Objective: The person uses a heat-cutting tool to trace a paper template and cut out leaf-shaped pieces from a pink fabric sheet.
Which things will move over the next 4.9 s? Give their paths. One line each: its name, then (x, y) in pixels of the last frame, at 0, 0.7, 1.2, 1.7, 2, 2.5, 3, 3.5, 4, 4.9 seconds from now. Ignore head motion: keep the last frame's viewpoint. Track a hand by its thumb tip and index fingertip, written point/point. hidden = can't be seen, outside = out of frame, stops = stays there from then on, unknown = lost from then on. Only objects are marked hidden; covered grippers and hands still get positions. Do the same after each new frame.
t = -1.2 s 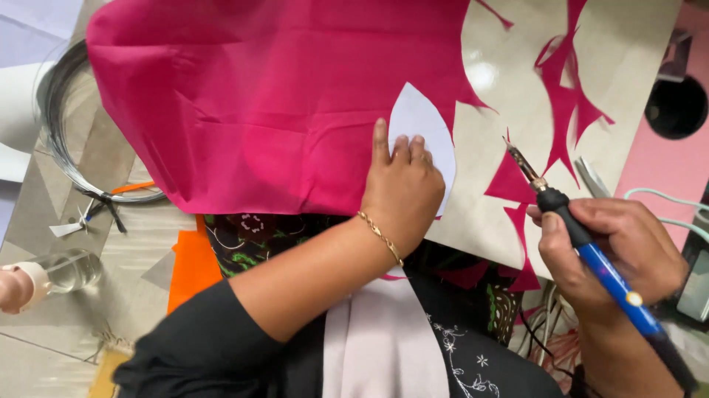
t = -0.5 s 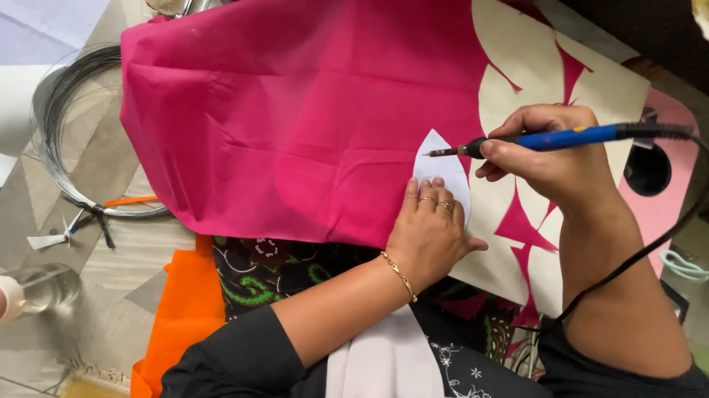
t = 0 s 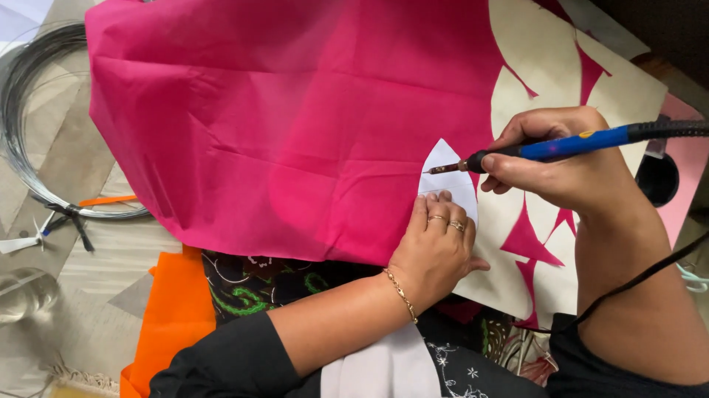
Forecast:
blue and black heat-cutting tool: (545, 149) (535, 142) (540, 133) (543, 127) (547, 121) (552, 114) (558, 109) (559, 106) (561, 103) (567, 99)
left hand: (489, 265)/(458, 210) (493, 262)/(459, 204) (496, 261)/(455, 190) (499, 254)/(450, 184) (501, 250)/(451, 184) (507, 247)/(454, 176) (509, 245)/(469, 173) (512, 245)/(481, 164) (511, 245)/(484, 161) (508, 239)/(483, 158)
right hand: (481, 165)/(496, 164) (476, 162)/(488, 166) (477, 156)/(488, 159) (479, 152)/(491, 153) (481, 149)/(494, 148) (485, 142)/(498, 138) (489, 138)/(499, 135) (491, 133)/(501, 131) (493, 130)/(503, 128) (499, 125)/(509, 120)

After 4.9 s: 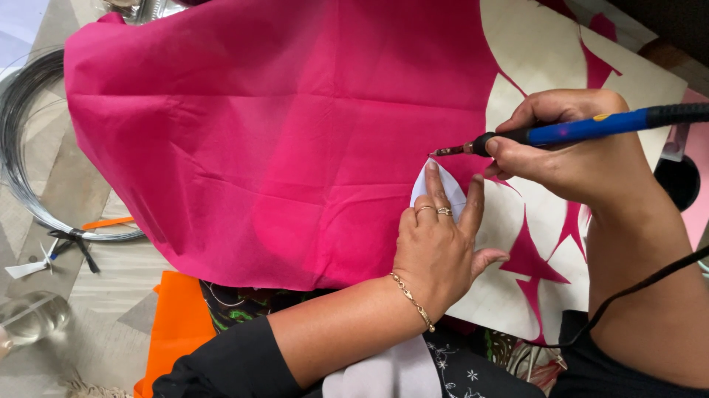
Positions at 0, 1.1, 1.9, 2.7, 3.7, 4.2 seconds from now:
blue and black heat-cutting tool: (556, 133) (578, 153) outside (692, 185) stops
white leaf-shaped paper template: (440, 202) (442, 203) (437, 223) (437, 223) (464, 278) hidden
left hand: (507, 259)/(478, 177) (504, 250)/(448, 176) (425, 264)/(422, 228) (388, 236)/(384, 191) (408, 199)/(419, 154) (501, 314)/(491, 224)
right hand: (489, 148)/(500, 143) (506, 164)/(525, 160) outside (504, 267)/(516, 232) (458, 342)/(455, 315) (622, 299)/(637, 276)

